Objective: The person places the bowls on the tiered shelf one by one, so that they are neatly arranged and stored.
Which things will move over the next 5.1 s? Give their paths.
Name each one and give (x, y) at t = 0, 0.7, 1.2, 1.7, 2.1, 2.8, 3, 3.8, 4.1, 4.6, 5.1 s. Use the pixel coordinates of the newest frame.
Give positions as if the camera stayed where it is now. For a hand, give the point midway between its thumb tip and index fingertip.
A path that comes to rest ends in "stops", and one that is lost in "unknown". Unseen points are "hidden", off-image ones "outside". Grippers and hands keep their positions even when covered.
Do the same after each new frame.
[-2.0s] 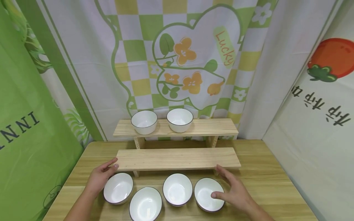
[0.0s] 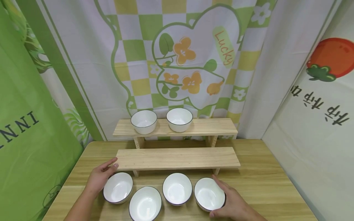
white bowl with dark rim: (210, 195) (214, 187) (216, 178) (216, 168) (218, 155) (216, 138) (215, 134) (211, 123) (209, 121) stops
right hand: (213, 191) (217, 184) (219, 177) (220, 167) (222, 156) (221, 138) (219, 134) (216, 122) (214, 120) (212, 118) (211, 118)

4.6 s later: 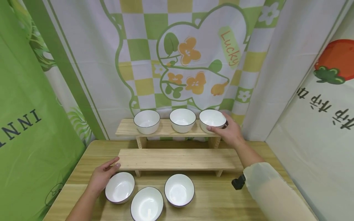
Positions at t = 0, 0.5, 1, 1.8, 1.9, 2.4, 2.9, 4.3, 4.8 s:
right hand: (216, 119) (215, 119) (216, 120) (227, 122) (228, 124) (228, 132) (223, 139) (202, 169) (195, 178)

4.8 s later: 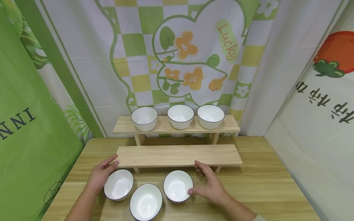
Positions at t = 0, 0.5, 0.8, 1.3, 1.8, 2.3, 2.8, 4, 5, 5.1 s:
white bowl with dark rim: (178, 187) (178, 187) (178, 187) (178, 186) (179, 187) (182, 186) (186, 182) (198, 164) (208, 153) (208, 151)
right hand: (194, 175) (189, 182) (185, 184) (183, 185) (184, 185) (188, 183) (191, 180) (204, 163) (212, 151) (213, 150)

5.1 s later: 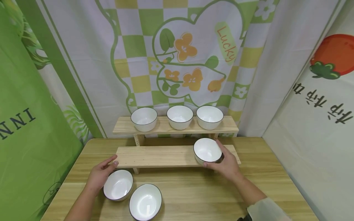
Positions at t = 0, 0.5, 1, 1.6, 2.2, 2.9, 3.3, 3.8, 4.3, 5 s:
right hand: (212, 151) (214, 148) (215, 148) (218, 151) (221, 158) (212, 168) (206, 173) (197, 177) (190, 182) (180, 188)

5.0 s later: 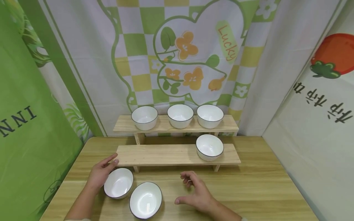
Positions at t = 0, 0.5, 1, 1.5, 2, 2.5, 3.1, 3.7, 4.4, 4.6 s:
white bowl with dark rim: (146, 200) (146, 200) (146, 200) (146, 200) (146, 199) (146, 199) (154, 192) (160, 183) (167, 172) (167, 170)
right hand: (180, 187) (171, 190) (162, 193) (157, 193) (154, 195) (154, 195) (160, 188) (166, 180) (173, 170) (174, 168)

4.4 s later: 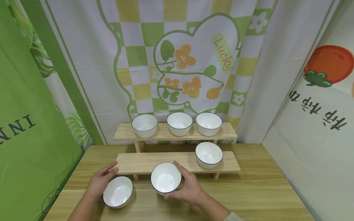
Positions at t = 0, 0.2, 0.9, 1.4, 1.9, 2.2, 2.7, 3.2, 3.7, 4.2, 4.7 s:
white bowl with dark rim: (166, 179) (167, 177) (172, 166) (175, 160) (175, 157) stops
right hand: (172, 177) (174, 175) (179, 165) (180, 159) (182, 156) (181, 155) (182, 158) (185, 165) (192, 171) (201, 175) (213, 175)

